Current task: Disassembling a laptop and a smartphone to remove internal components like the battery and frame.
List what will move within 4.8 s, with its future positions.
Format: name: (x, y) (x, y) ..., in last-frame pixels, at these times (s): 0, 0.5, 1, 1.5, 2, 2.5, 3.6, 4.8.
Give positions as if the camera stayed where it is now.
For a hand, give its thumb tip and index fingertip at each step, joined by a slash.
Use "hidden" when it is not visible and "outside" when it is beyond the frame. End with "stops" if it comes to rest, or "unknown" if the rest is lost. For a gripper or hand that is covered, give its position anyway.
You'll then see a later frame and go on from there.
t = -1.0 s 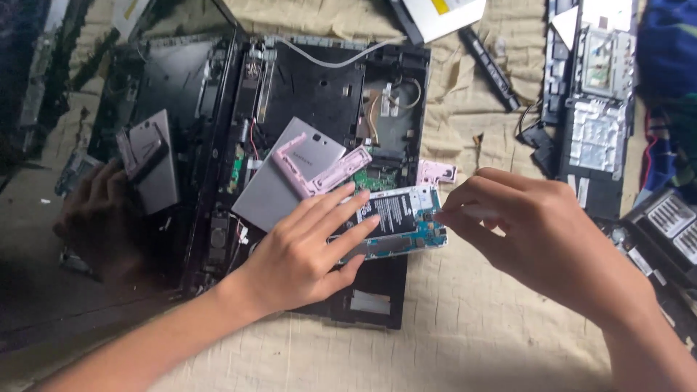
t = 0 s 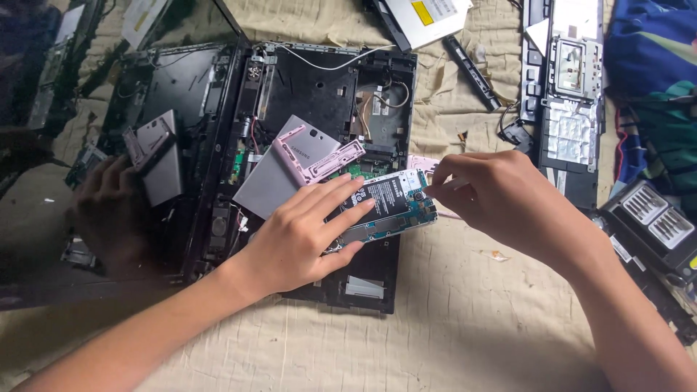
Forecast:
right hand: (434, 194)/(439, 199) (435, 200)/(438, 201) (440, 198)/(448, 206) (441, 201)/(447, 203) (440, 199)/(441, 201) (426, 196)/(427, 190) (418, 194)/(414, 176) (425, 188)/(410, 173)

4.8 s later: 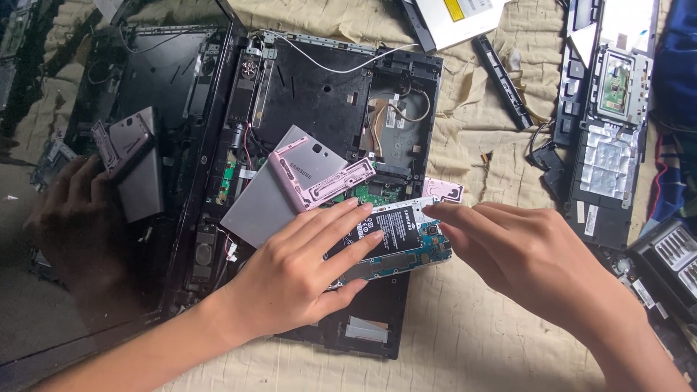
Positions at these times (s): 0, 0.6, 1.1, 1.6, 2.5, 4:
right hand: (448, 234)/(431, 214) (440, 241)/(448, 228) (442, 245)/(438, 228) (453, 248)/(446, 238) (450, 242)/(438, 225) (453, 257)/(444, 241)

